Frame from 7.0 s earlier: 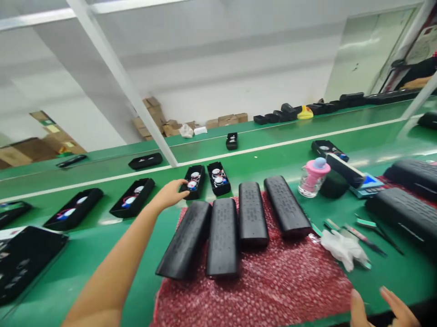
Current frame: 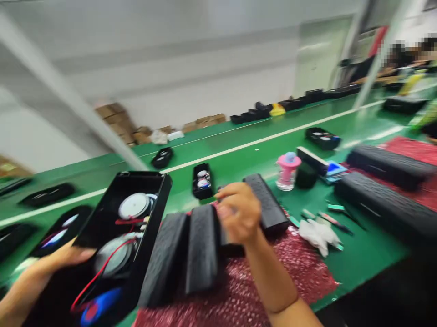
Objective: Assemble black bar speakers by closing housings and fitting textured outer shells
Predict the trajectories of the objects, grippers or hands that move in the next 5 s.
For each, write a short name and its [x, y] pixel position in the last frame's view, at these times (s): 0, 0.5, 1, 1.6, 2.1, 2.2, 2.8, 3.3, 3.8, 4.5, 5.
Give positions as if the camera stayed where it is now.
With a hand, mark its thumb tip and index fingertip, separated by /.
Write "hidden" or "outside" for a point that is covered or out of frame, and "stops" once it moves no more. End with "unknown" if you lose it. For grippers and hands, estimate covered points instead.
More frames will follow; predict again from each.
black textured speaker shell: [165, 257] [165, 257] [165, 257] [171, 255] [151, 257] [143, 259] [162, 240] [152, 241] [143, 247] [121, 255] [143, 259]
right hand: [218, 208]/[216, 213] [206, 188]/[209, 196] unknown

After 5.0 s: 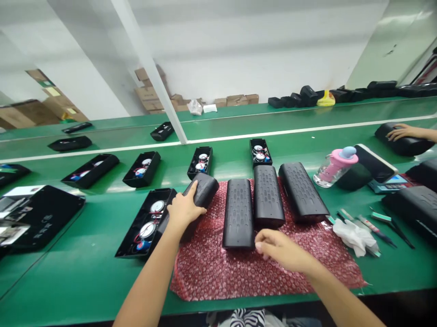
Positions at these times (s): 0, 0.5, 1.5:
black textured speaker shell: [239, 213] [239, 212] [241, 188]
left hand: [206, 207]/[194, 181] [239, 215]/[230, 197] [253, 208]/[220, 164]
right hand: [256, 240]/[256, 244] [244, 238]/[243, 222] [247, 191]/[254, 162]

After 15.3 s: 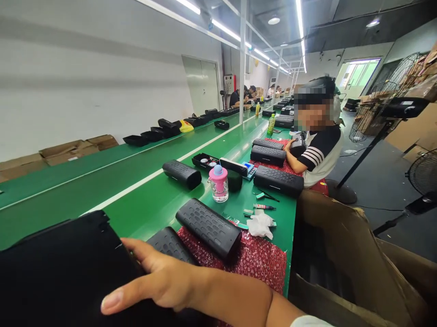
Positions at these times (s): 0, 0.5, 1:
black textured speaker shell: [61, 277] [77, 282] outside
right hand: outside/[99, 257] [87, 307]/[104, 277] [102, 310]/[93, 271]

